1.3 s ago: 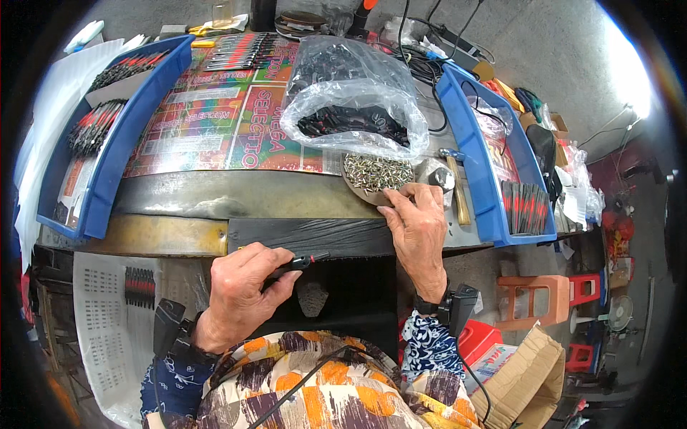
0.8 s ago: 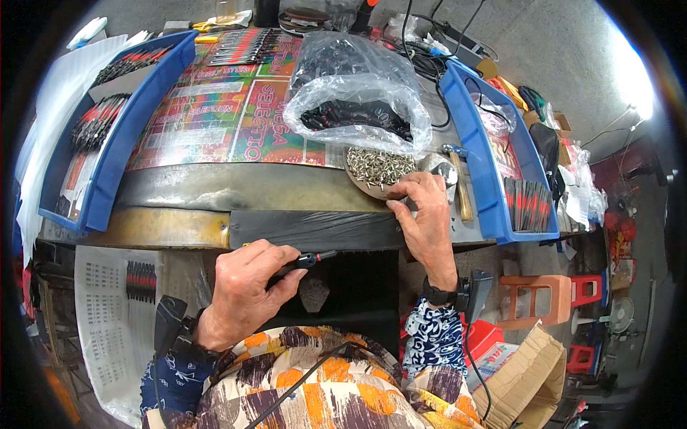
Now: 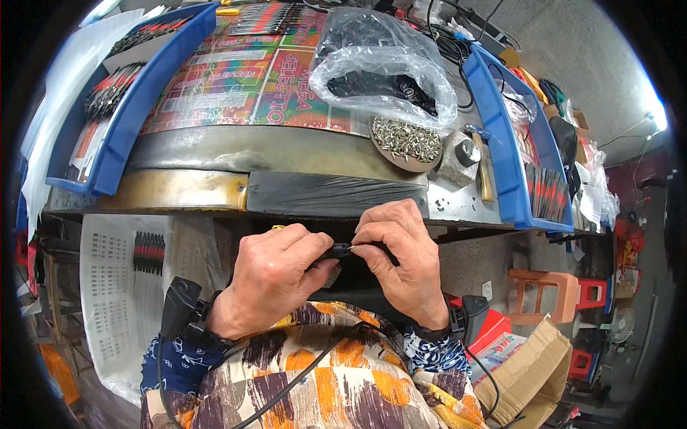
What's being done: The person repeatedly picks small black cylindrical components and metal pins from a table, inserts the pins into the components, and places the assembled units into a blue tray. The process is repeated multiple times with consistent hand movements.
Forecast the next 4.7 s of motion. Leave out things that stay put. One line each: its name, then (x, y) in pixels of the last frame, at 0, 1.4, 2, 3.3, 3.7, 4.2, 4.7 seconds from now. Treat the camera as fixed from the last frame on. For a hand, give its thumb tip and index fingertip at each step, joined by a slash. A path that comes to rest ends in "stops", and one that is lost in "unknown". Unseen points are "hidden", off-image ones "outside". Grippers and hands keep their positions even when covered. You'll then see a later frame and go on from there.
black and red thread snips: (335, 251) (340, 252) (342, 253) (320, 219) (322, 222) (331, 238) (334, 248)
small metal pin: hidden hidden hidden hidden hidden (363, 225) (347, 244)
left hand: (325, 262)/(327, 244) (328, 265)/(328, 249) (326, 265)/(332, 247) (311, 231)/(310, 217) (311, 233)/(310, 219) (321, 248)/(318, 231) (325, 259)/(326, 240)
right hand: (353, 251)/(363, 236) (342, 250)/(344, 243) (347, 247)/(341, 244) (391, 170)/(397, 154) (398, 168)/(401, 161) (369, 223)/(375, 217) (347, 248)/(358, 243)

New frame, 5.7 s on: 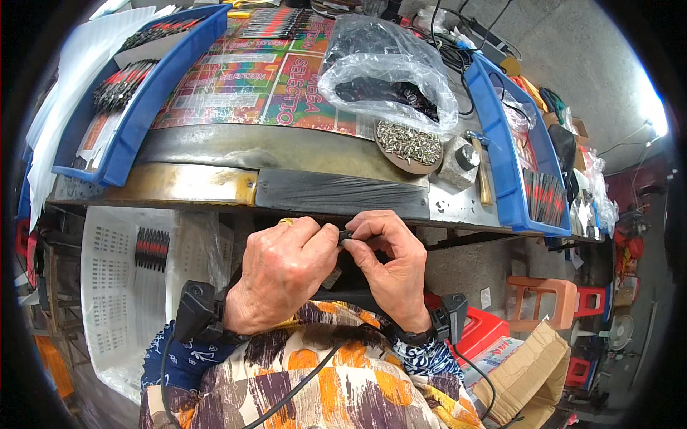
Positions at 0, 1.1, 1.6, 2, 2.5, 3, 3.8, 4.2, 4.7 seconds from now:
black and red thread snips: (343, 236) (347, 240) (346, 244) (346, 242) (345, 241) (305, 150) (275, 44) (278, 41) (267, 39)
left hand: (331, 247)/(330, 236) (327, 251)/(333, 236) (331, 254)/(338, 240) (335, 251)/(337, 238) (335, 248)/(336, 239) (291, 162)/(292, 141) (261, 48)/(268, 43) (265, 45)/(274, 38) (256, 32)/(259, 31)
right hand: (347, 243)/(355, 230) (358, 232)/(347, 230) (350, 237)/(348, 236) (356, 230)/(346, 232) (352, 232)/(344, 238) (389, 206)/(387, 195) (389, 206)/(389, 200) (383, 211)/(388, 204) (394, 209)/(395, 204)

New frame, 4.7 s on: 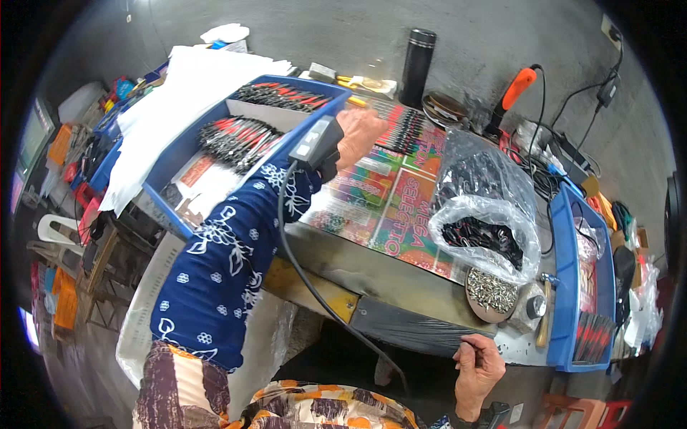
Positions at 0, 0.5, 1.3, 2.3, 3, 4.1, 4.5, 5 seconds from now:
black and red snip blade: hidden hidden hidden hidden hidden (398, 362) (402, 377) (411, 375)
black and red snip blade: hidden hidden hidden hidden hidden (498, 354) (422, 376) (418, 377)
left hand: (372, 131)/(375, 130) (274, 123)/(271, 122) (280, 139)/(276, 141) (269, 131)/(264, 125) (248, 102)/(250, 94) (404, 358)/(408, 350) (407, 374)/(409, 367) (412, 376)/(417, 372)
right hand: (461, 343)/(463, 339) (464, 339)/(466, 338) (475, 339)/(479, 334) (585, 307)/(586, 308) (578, 327)/(586, 329) (489, 356)/(498, 347) (407, 386)/(421, 347) (400, 388)/(419, 352)

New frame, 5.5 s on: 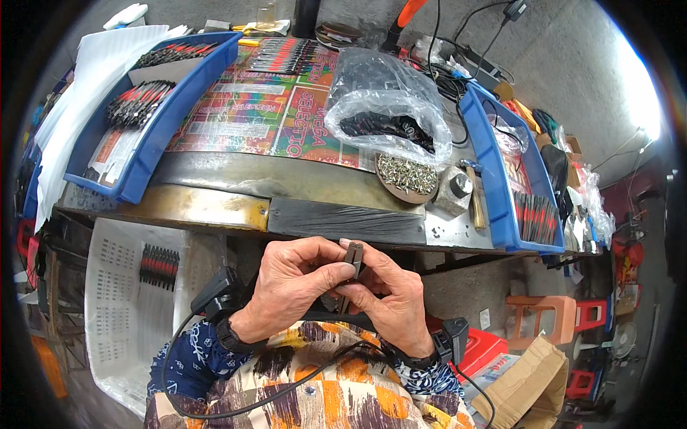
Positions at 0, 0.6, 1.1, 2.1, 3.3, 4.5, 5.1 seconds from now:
black and red snip blade: (348, 263) (352, 258) (385, 176) (394, 149) (372, 218) (326, 214) (323, 219)
black and red snip blade: (355, 265) (360, 260) (393, 182) (400, 154) (377, 221) (328, 218) (325, 224)
left hand: (348, 266)/(353, 261) (353, 259)/(357, 258) (394, 177)/(394, 174) (402, 146)/(402, 141) (370, 235)/(366, 215) (328, 223)/(328, 209) (324, 232)/(324, 216)
right hand: (339, 287)/(346, 239) (343, 282)/(348, 235) (370, 204)/(380, 150) (380, 169)/(389, 121) (383, 218)/(383, 205) (404, 131)/(402, 133) (410, 135)/(412, 125)

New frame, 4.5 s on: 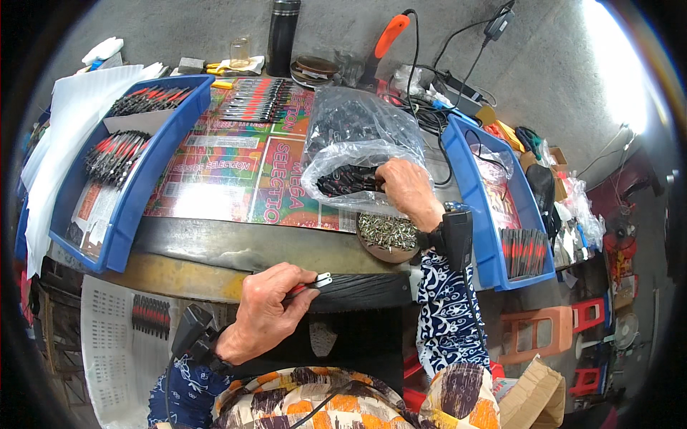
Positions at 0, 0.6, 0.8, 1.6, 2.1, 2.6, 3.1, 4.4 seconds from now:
black and red snip blade: (309, 282) (306, 290) (309, 301) (328, 337) (334, 352) (327, 358) (317, 360) (326, 353)
black and red snip blade: (311, 286) (308, 295) (312, 306) (330, 341) (335, 354) (328, 360) (318, 362) (326, 355)
small black end cap: hidden (389, 183) (375, 248) (360, 327) (349, 349) (341, 355) (333, 356) (337, 352)
left hand: (312, 291)/(311, 278) (308, 302)/(306, 288) (315, 311)/(312, 298) (336, 346)/(338, 332) (335, 359)/(341, 346) (327, 364)/(328, 352) (323, 365)/(321, 353) (330, 356)/(329, 348)
right hand: (385, 176)/(384, 177) (392, 187)/(393, 176) (389, 244)/(385, 236) (375, 324)/(370, 315) (361, 342)/(355, 337) (341, 362)/(340, 344) (338, 359)/(335, 345) (344, 354)/(339, 340)

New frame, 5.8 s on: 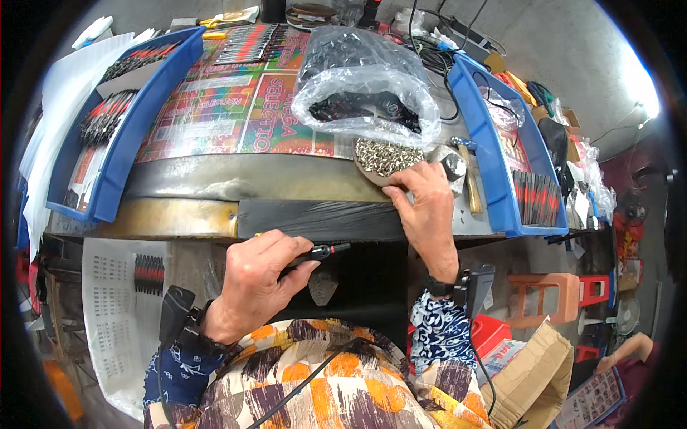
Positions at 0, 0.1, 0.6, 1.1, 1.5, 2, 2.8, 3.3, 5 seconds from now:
black and red snip blade: (304, 256) (304, 258) (316, 272) hidden hidden hidden hidden hidden (304, 237)
black and red snip blade: (336, 248) (337, 250) hidden hidden hidden hidden hidden hidden (326, 232)
small black end cap: (319, 252) (320, 254) (329, 270) (333, 273) (335, 271) (331, 271) (334, 268) (334, 267) (313, 235)
left hand: (309, 261)/(307, 246) (310, 264)/(307, 249) (318, 282)/(318, 264) (322, 286)/(321, 269) (321, 285)/(322, 268) (322, 283)/(322, 266) (318, 280)/(324, 264) (318, 280)/(321, 264) (301, 247)/(300, 233)
right hand: (391, 188)/(395, 182) (390, 188)/(395, 183) (338, 268)/(345, 258) (338, 266)/(345, 259) (339, 266)/(345, 259) (338, 269)/(344, 259) (339, 264)/(336, 259) (341, 263)/(334, 258) (381, 188)/(383, 172)

